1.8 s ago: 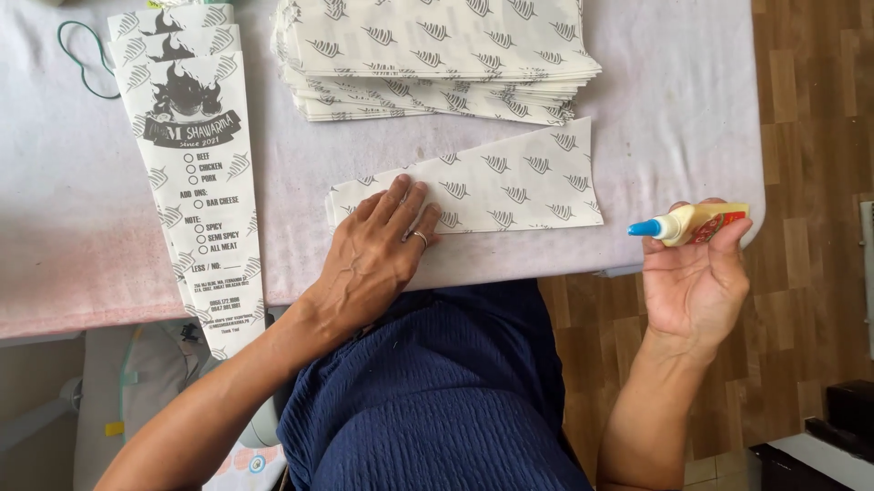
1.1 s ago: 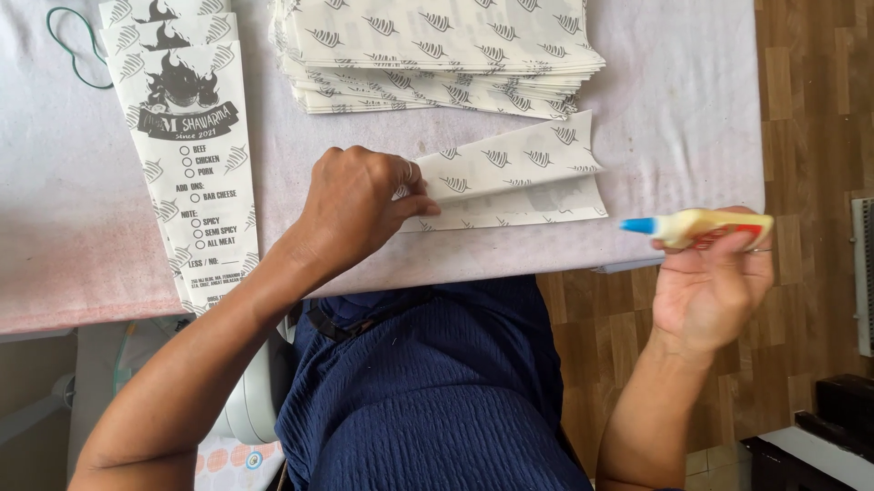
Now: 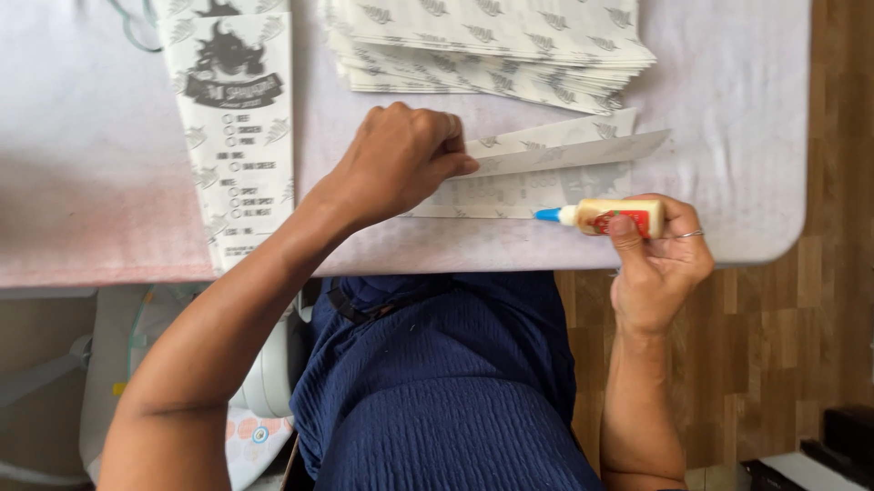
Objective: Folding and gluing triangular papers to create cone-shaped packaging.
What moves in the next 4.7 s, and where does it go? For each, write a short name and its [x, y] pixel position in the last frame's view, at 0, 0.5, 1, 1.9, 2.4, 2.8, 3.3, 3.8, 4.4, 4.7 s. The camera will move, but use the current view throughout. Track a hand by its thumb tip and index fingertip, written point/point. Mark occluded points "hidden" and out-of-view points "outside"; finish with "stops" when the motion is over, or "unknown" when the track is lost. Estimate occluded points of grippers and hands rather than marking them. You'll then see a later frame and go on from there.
glue bottle with blue tip: [608, 217] [445, 210] [709, 234] [709, 190] stops
left hand: [473, 163]/[445, 165] [471, 154]/[442, 157] [464, 164]/[439, 169] [444, 221]/[448, 217] [423, 218]/[431, 218] [420, 221]/[429, 210] [429, 224]/[443, 213] [460, 245]/[461, 212] [499, 177]/[508, 178] [443, 200]/[410, 161]
right hand: [620, 214]/[639, 207] [450, 211]/[464, 195] [728, 229]/[748, 231] [595, 218]/[589, 216] [596, 211]/[592, 215] [601, 210]/[594, 212] [571, 229]/[571, 207] [509, 201]/[510, 193] [528, 206]/[531, 138] [520, 206]/[535, 135]

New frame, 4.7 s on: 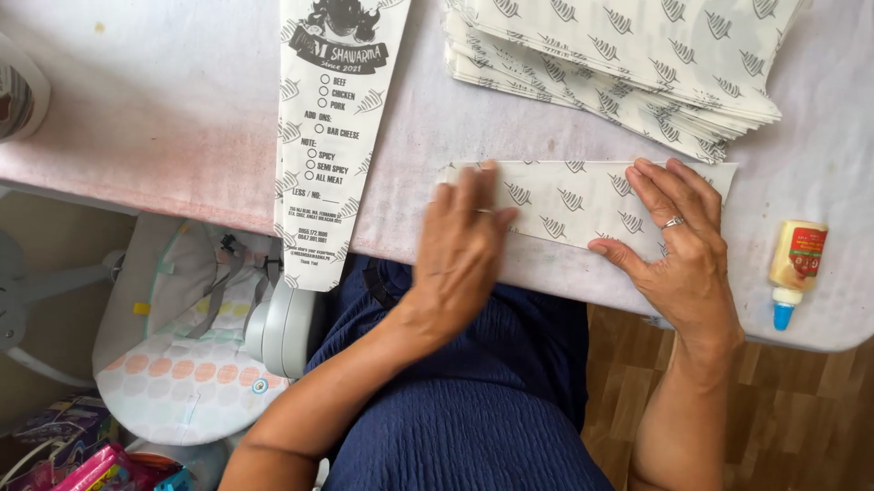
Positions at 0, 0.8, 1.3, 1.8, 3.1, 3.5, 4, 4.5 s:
glue bottle with blue tip: [796, 266] [796, 266] [796, 266] [796, 266] [860, 297] [701, 264] [805, 292] [642, 246]
printed tapered paper wrapper: [580, 206] [579, 209] [578, 219] [547, 249] [336, 106] stops
printed tapered paper wrapper: [628, 44] [628, 44] [628, 44] [635, 25] [601, 196] [606, 198] [609, 200] [597, 196]
left hand: [514, 213]/[491, 166] [515, 221]/[533, 171] [485, 239]/[539, 193] [476, 257]/[488, 208] [523, 203]/[520, 206] [516, 181]/[507, 187] [523, 181]/[505, 183] [517, 167]/[503, 176]
right hand: [593, 238]/[633, 171] [650, 230]/[712, 169] [645, 238]/[708, 179] [674, 110]/[689, 49] outside [683, 262]/[736, 255] [805, 283]/[847, 302] [641, 246]/[679, 246]

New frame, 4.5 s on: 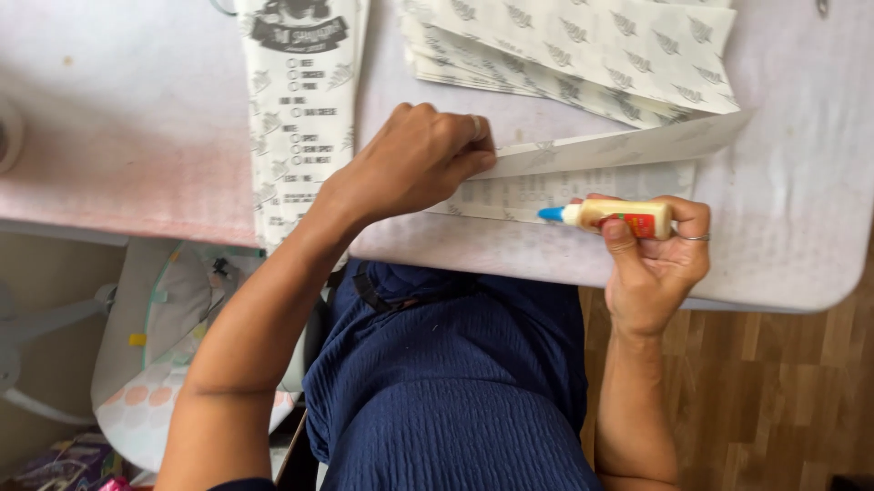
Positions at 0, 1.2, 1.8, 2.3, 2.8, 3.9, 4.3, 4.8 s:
glue bottle with blue tip: [615, 217] [769, 218] stops
printed tapered paper wrapper: [567, 173] [559, 178] [559, 181] [557, 180] [553, 181] [561, 187] [539, 209] [539, 210]
left hand: [487, 153]/[475, 163] [473, 217]/[491, 200] [473, 217]/[492, 202] [518, 231]/[512, 212] [535, 195]/[534, 138] [464, 200]/[502, 127] [508, 234]/[527, 180] [508, 237]/[522, 175]
right hand: [614, 217]/[651, 214] [650, 230]/[646, 231] [655, 224]/[647, 225] [601, 223]/[616, 227] [583, 214]/[639, 131] [585, 236]/[656, 133] [521, 282]/[565, 177] [521, 324]/[567, 226]

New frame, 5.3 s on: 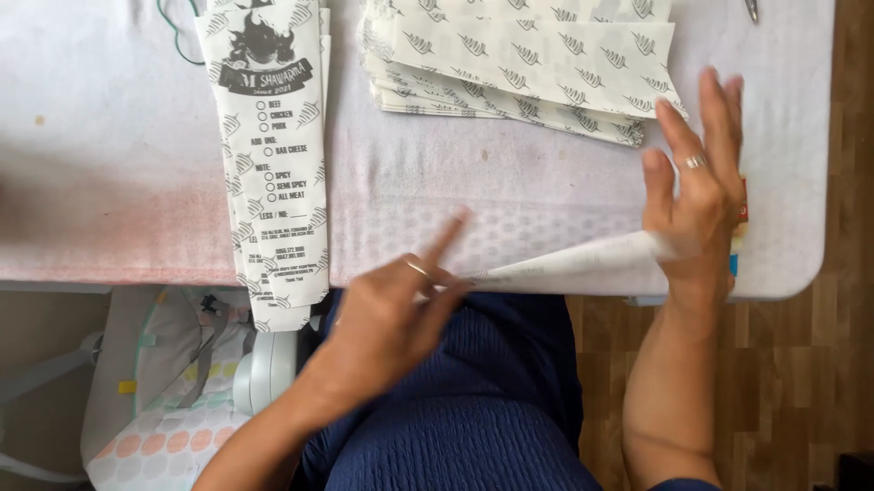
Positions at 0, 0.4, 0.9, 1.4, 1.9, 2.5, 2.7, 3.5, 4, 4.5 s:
glue bottle with blue tip: [739, 218] [739, 218] [729, 210] [764, 258] [672, 246] [712, 247] [619, 240] [747, 232] [730, 237] [730, 237]
printed tapered paper wrapper: [553, 266] [283, 160] [290, 163] stops
printed tapered paper wrapper: [539, 61] [547, 123] [537, 202] [536, 202] [541, 201] [541, 201] [539, 201] [529, 207] stops
left hand: [465, 286]/[455, 221] [280, 195]/[204, 149] [463, 227]/[483, 203] [467, 238]/[476, 215] [465, 196]/[455, 197] [464, 194]/[456, 195] [458, 188]/[450, 194] [463, 235]/[461, 228] [463, 239]/[464, 235] [464, 235]/[469, 231]
right hand: [654, 149]/[661, 99] [605, 162]/[580, 148] [721, 220]/[772, 195] [761, 269]/[790, 250] [660, 244]/[694, 241] [705, 245]/[736, 257] [617, 241]/[648, 237] [755, 214]/[785, 207] [618, 238]/[613, 240] [621, 232]/[612, 240]

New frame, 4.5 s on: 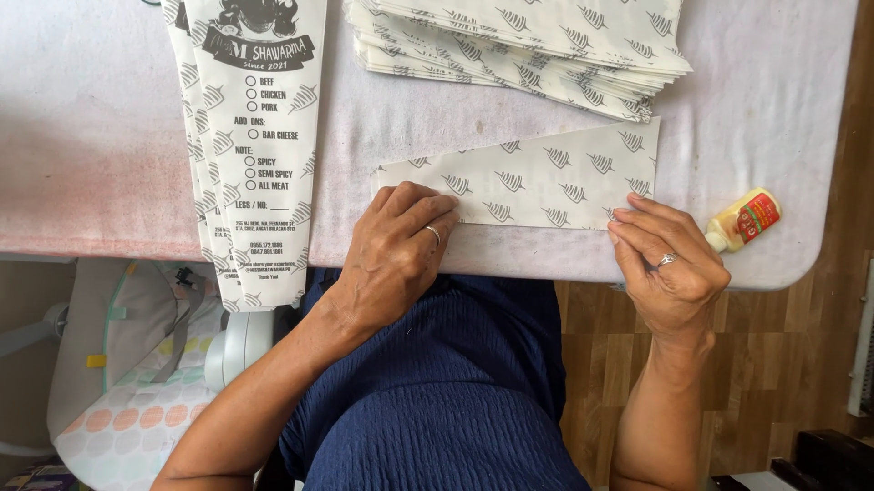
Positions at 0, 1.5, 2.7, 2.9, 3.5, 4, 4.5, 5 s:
printed tapered paper wrapper: [522, 183] [518, 186] [503, 201] [502, 202] [602, 198] [487, 215] [511, 237] [250, 133]
printed tapered paper wrapper: [533, 27] [533, 27] [533, 27] [533, 27] [533, 27] [533, 27] [533, 27] [521, 78]
left hand: [455, 215]/[461, 211] [481, 231]/[469, 222] [470, 223]/[476, 164] [458, 226]/[464, 165] [448, 249]/[493, 213] [500, 295]/[510, 221] [430, 259]/[445, 239] [219, 137]/[169, 93]
right hand: [622, 217]/[611, 225] [556, 213]/[562, 153] [487, 225]/[499, 166] [584, 182]/[596, 143] [568, 304]/[639, 232] [503, 321]/[538, 241] [652, 210]/[667, 169] [604, 119]/[579, 99]

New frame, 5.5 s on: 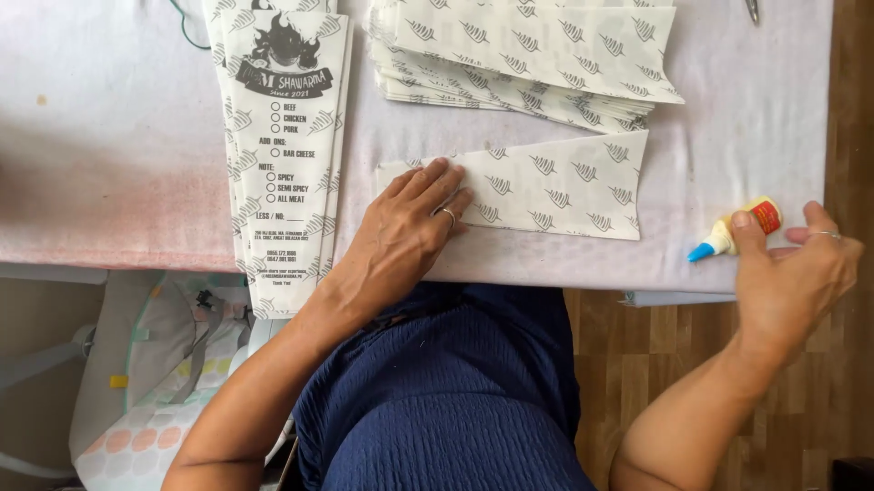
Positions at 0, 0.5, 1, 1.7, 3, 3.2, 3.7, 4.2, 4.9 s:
glue bottle with blue tip: [740, 228] [718, 233] [717, 233] [593, 224] [750, 231] stops
left hand: [464, 219]/[468, 191] [464, 196]/[449, 197] [459, 186]/[448, 186] [457, 174]/[443, 181] [441, 223]/[455, 212] [438, 227]/[454, 213] [437, 226]/[454, 216] [415, 220]/[431, 215] [439, 241]/[462, 215]
right hand: [737, 218]/[810, 208] [717, 239]/[752, 230] [717, 226]/[749, 232] [596, 224]/[624, 215] [607, 239]/[601, 236] [600, 237]/[598, 234] [608, 234]/[599, 238] [602, 234]/[597, 238] [571, 234]/[577, 238]

